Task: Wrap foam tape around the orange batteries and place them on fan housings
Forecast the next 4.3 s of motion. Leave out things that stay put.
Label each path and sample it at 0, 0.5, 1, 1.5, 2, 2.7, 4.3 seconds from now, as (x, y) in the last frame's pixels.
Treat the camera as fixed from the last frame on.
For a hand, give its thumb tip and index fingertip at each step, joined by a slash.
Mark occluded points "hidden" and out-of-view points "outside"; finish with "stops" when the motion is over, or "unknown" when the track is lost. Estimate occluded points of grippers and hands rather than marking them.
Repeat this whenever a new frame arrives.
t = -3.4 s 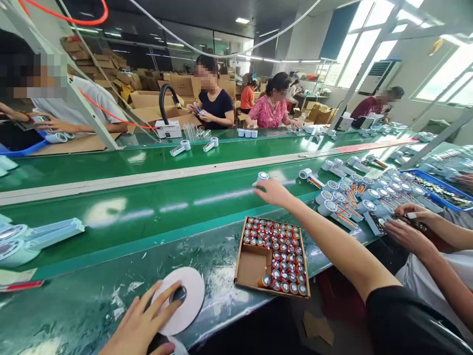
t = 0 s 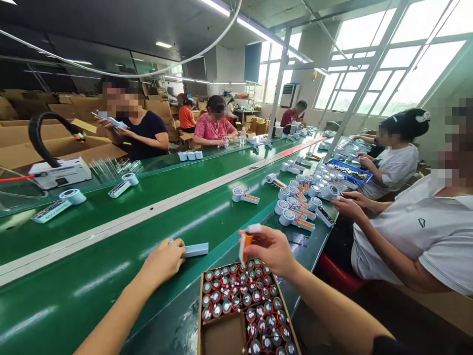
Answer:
light blue fan housing: (189, 250) (185, 266) (195, 244) (197, 242) (202, 242) (195, 265) (195, 265)
orange battery: (246, 244) (202, 246) hidden hidden hidden (206, 265) (206, 265)
left hand: (177, 257)/(182, 261) (180, 269)/(177, 261) (191, 237)/(191, 241) (194, 234)/(194, 236) (202, 230)/(203, 232) outside outside
right hand: (240, 251)/(240, 234) (200, 246)/(200, 241) (197, 249)/(199, 244) (203, 242)/(205, 240) (207, 246)/(208, 243) (207, 334)/(200, 310) (236, 354)/(228, 327)

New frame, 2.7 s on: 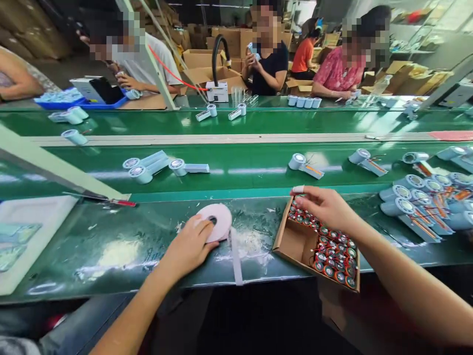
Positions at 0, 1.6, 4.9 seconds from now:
white foam tape roll: (214, 223) (251, 236) (208, 233)
light blue fan housing: (186, 168) (186, 168) (289, 189)
left hand: (214, 247)/(216, 231) (234, 253)/(252, 242) (295, 179)/(294, 182)
right hand: (298, 205)/(291, 195) (328, 220)/(327, 205) unknown

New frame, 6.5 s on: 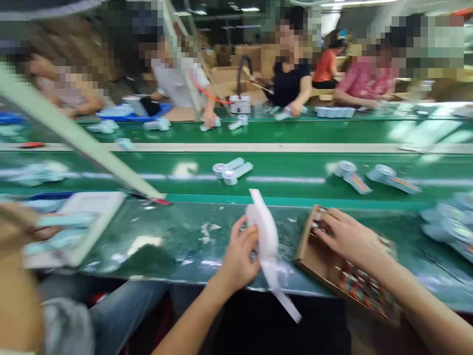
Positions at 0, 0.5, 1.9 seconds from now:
white foam tape roll: (262, 232) (270, 248) (238, 247)
light blue fan housing: (236, 174) (236, 174) (282, 171)
left hand: (263, 252)/(269, 240) (259, 263)/(275, 254) (277, 176)/(278, 178)

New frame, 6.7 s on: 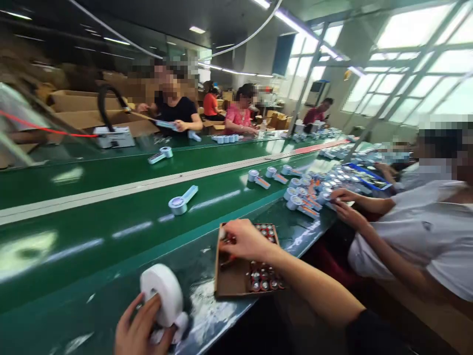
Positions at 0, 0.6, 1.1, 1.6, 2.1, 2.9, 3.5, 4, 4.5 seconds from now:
white foam tape roll: hidden (216, 295) (234, 311) (142, 320) hidden hidden hidden hidden hidden
light blue fan housing: (182, 200) (182, 200) (182, 200) (182, 200) (252, 185) (242, 192) (242, 203) (236, 199) (241, 179)
orange battery: (228, 243) (239, 263) (264, 229) (308, 224) (293, 201) (244, 203) hidden hidden hidden
right hand: (227, 245)/(230, 239) (235, 261)/(219, 254) (275, 220)/(280, 208) (308, 225)/(310, 218) (293, 209)/(294, 201) (242, 209)/(242, 203) (243, 210)/(245, 209) (241, 208)/(243, 205) (240, 196)/(240, 192)

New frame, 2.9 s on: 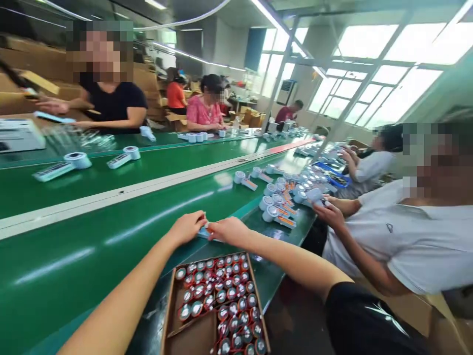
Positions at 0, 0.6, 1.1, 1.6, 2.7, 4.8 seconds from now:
light blue fan housing: (203, 232) (208, 241) (198, 237) (202, 211) (242, 195) (242, 195)
orange battery: (212, 236) hidden hidden hidden (247, 199) (247, 199)
left hand: (211, 219)/(208, 225) (217, 221)/(211, 219) (177, 254)/(183, 240) unknown
right hand: (212, 239)/(211, 230) (213, 241)/(216, 237) (210, 238)/(212, 233) (206, 228)/(206, 220) (186, 291)/(185, 283) (227, 241)/(226, 228)

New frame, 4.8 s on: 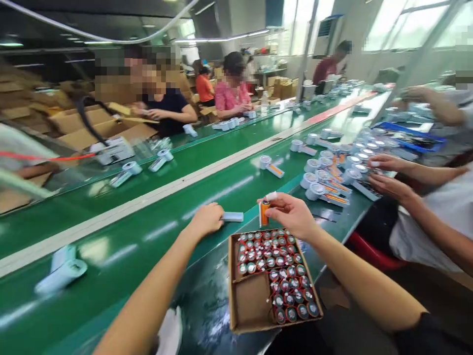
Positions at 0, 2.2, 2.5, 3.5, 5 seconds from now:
white foam tape roll: (169, 333) hidden outside outside outside
light blue fan housing: (226, 216) (237, 207) stops
orange battery: (264, 213) (245, 208) stops

